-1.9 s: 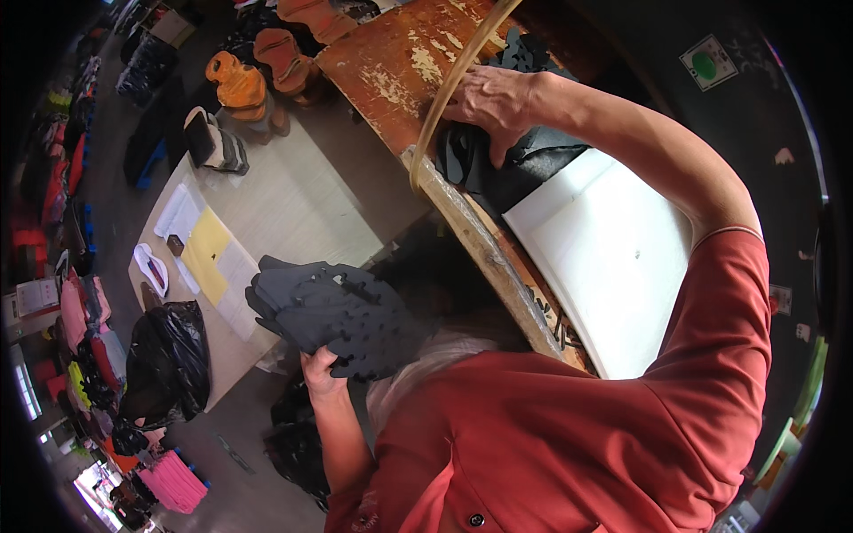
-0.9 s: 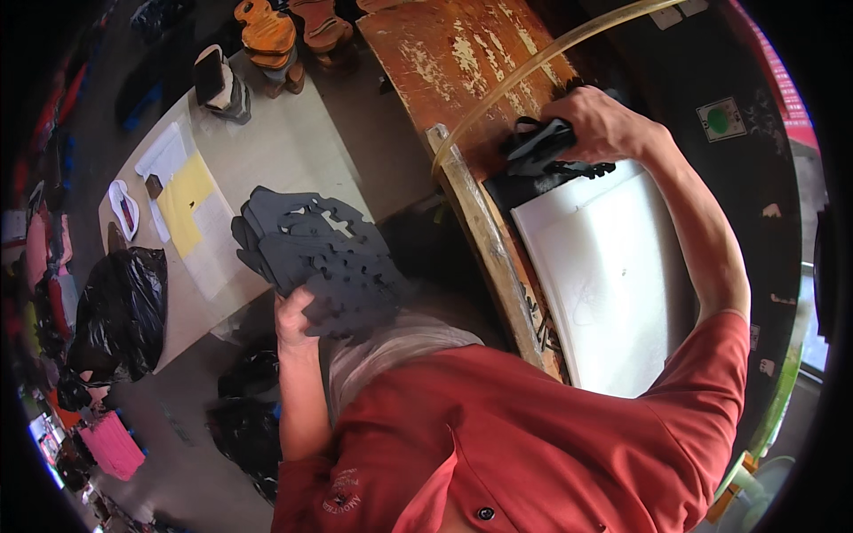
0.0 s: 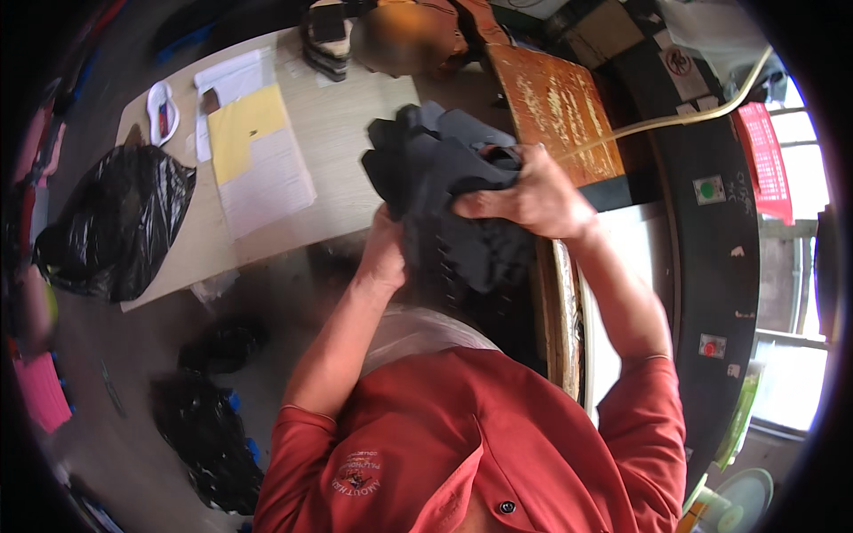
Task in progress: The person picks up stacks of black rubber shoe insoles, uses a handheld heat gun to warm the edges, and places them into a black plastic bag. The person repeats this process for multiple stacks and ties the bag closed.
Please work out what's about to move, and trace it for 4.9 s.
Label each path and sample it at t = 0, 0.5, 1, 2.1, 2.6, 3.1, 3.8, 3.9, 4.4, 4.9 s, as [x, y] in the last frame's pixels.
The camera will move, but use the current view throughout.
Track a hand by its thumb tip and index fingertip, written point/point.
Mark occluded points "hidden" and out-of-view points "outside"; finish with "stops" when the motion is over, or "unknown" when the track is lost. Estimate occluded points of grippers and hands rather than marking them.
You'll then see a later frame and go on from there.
stack of black rubber cut-outs: [433, 193] [333, 219] [273, 221] [254, 307] [298, 364] [249, 396] [287, 418] [280, 418] [257, 392] [256, 387]
green air gun with hose: hidden hidden hidden [503, 208] [440, 248] [361, 285] [337, 288] [328, 287] [306, 316] [307, 282]
left hand: [426, 208]/[431, 185] [335, 231]/[341, 202] [238, 211]/[259, 186] [238, 337]/[243, 290] [286, 383]/[285, 347] [241, 422]/[237, 382] [278, 441]/[285, 404] [269, 440]/[274, 402] [241, 412]/[238, 386] [244, 412]/[244, 374]
right hand: [467, 208]/[465, 170] [312, 206]/[357, 132] [257, 215]/[280, 159] [508, 199]/[517, 186] [459, 266]/[460, 256] [381, 308]/[355, 293] [350, 321]/[343, 295] [340, 326]/[334, 302] [321, 338]/[302, 323] [325, 312]/[304, 297]

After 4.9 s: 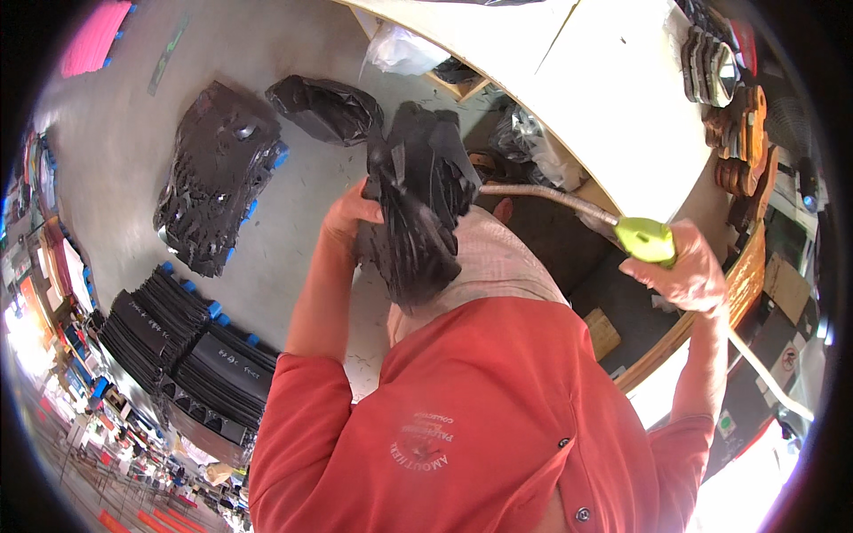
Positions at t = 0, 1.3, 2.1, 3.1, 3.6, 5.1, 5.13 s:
stack of black rubber cut-outs: [416, 207] [455, 273] [379, 191] [407, 190] [385, 199] [407, 183] [409, 181]
green air gun with hose: [644, 240] [666, 237] [596, 252] [607, 248] [608, 258] stops
left hand: [378, 218]/[407, 179] [425, 289]/[453, 247] [329, 184]/[362, 158] [353, 178]/[404, 149] [333, 179]/[376, 163] [403, 174]/[395, 142] [397, 170]/[391, 138]
right hand: [631, 272]/[620, 237] [663, 271]/[653, 243] [593, 277]/[586, 253] [604, 277]/[594, 255] [602, 282]/[595, 260] [609, 263]/[616, 251] [611, 260]/[618, 247]

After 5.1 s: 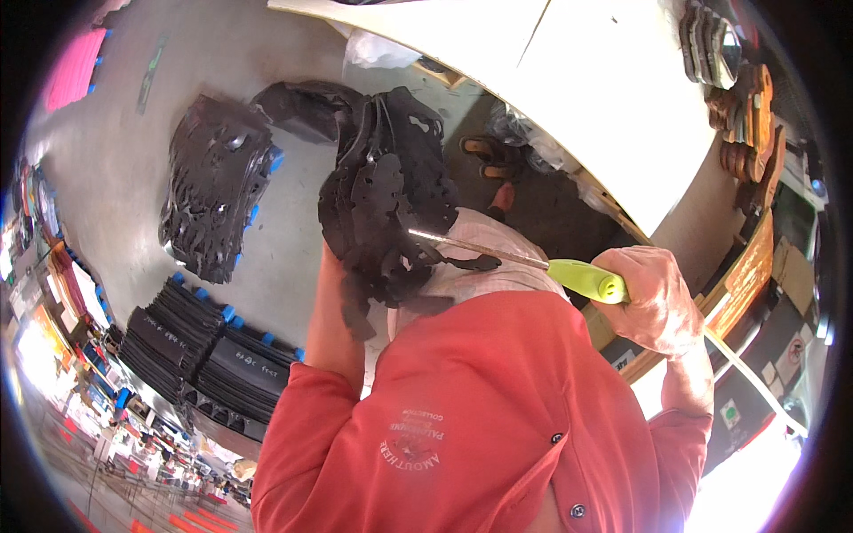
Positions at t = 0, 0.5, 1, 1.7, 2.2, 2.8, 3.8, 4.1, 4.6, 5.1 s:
stack of black rubber cut-outs: [389, 200] [381, 204] [384, 211] [448, 235] [464, 264] [460, 265] [457, 241] [446, 202] [455, 144] [512, 150]
green air gun with hose: [586, 280] [606, 235] [598, 255] [666, 197] [641, 199] [677, 225] [632, 243] [666, 281] stops
left hand: [374, 192]/[368, 155] [368, 204]/[357, 166] [352, 203]/[370, 178] [426, 252]/[440, 209] [439, 288]/[453, 237] [440, 288]/[457, 237] [438, 251]/[451, 208] [435, 207]/[444, 176] [445, 148]/[435, 117] [492, 187]/[484, 131]
right hand: [596, 280]/[603, 268] [607, 259]/[603, 241] [597, 281]/[592, 261] [658, 233]/[664, 208] [653, 237]/[661, 233] [671, 252]/[676, 231] [627, 260]/[633, 228] [468, 302]/[517, 202] [503, 157]/[521, 118] [568, 238]/[570, 147]

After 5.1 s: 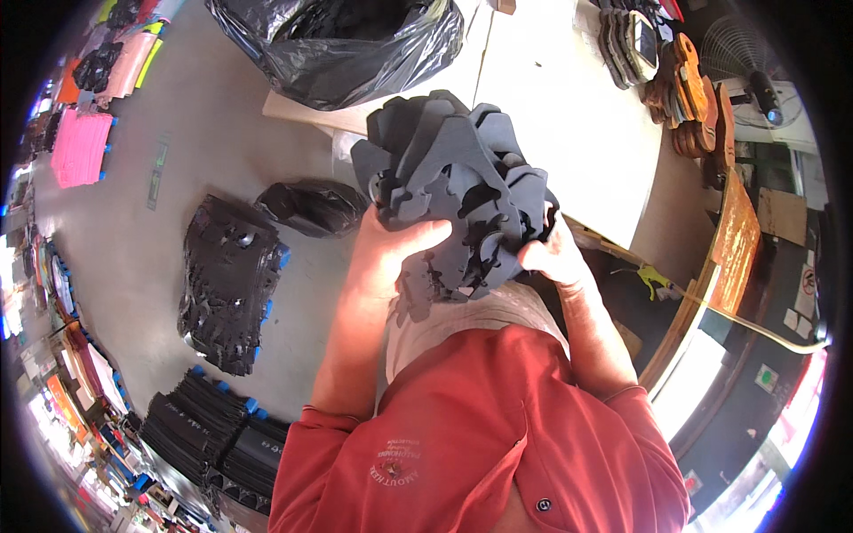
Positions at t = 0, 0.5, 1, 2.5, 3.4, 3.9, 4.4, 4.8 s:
stack of black rubber cut-outs: [453, 197] [492, 224] [461, 205] [315, 89] [359, 41] [389, 40] [342, 43] [336, 42]
large black plastic bag: [340, 47] [340, 47] [340, 47] outside outside [325, 8] [314, 20] [330, 48]
left hand: [443, 227]/[433, 190] [482, 239]/[482, 203] [458, 215]/[452, 178] [214, 8]/[224, 8] [213, 96]/[230, 95] [280, 69]/[300, 65] [193, 37]/[208, 14] [185, 41]/[195, 21]
right hand: [511, 250]/[502, 184] [520, 265]/[508, 214] [491, 267]/[467, 192] [352, 37]/[335, 52] outside [418, 12]/[409, 17] outside/[395, 29] [421, 58]/[425, 42]

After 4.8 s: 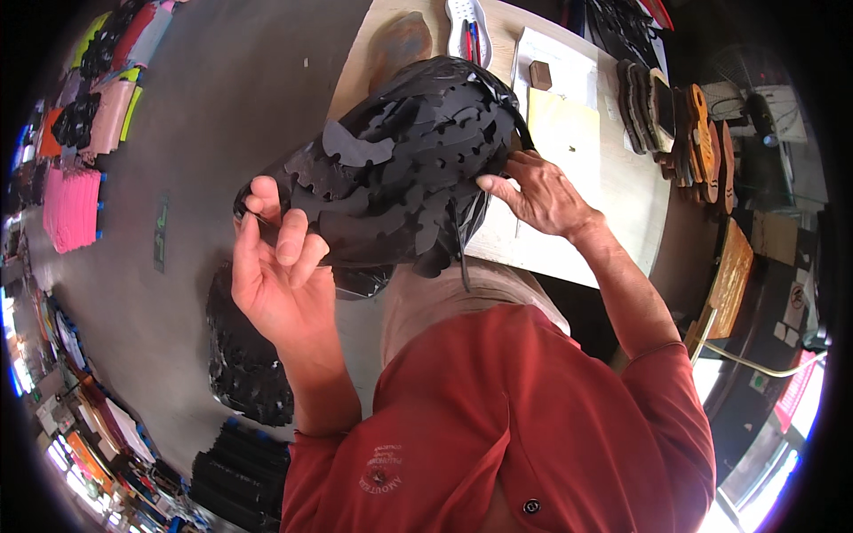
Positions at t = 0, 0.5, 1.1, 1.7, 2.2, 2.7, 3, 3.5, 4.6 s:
stack of black rubber cut-outs: [407, 173] [407, 173] [407, 173] [421, 152] [414, 162] [448, 175] hidden hidden hidden
large black plastic bag: [393, 173] [403, 172] [409, 172] [425, 154] [423, 166] [433, 170] [369, 176] [442, 198] [488, 186]
left hand: [242, 218]/[255, 200] [231, 217]/[240, 201] [250, 252]/[263, 228] [247, 226]/[289, 189] [148, 254]/[154, 182] [283, 191]/[365, 148] [470, 192]/[460, 153] [368, 269]/[366, 257] [303, 296]/[305, 298]
right hand: [491, 190]/[489, 162] [537, 190]/[541, 182] [547, 134]/[554, 119] [633, 33]/[602, 13] [750, 108]/[718, 52] [522, 142]/[500, 62] [413, 208]/[403, 73] [628, 85]/[602, 12] [362, 315]/[365, 306]

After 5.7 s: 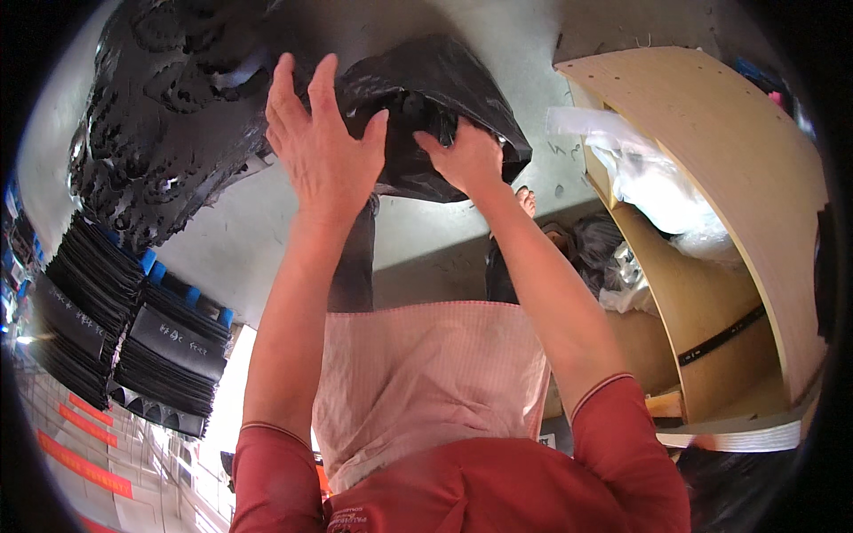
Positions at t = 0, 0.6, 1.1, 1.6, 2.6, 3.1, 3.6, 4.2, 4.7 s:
small black plastic bag: [429, 120] [464, 136] outside hidden hidden hidden hidden hidden hidden
left hand: [365, 111]/[340, 71] [410, 178]/[402, 195] outside unknown
right hand: [435, 140]/[457, 116] [464, 240]/[459, 243] outside unknown

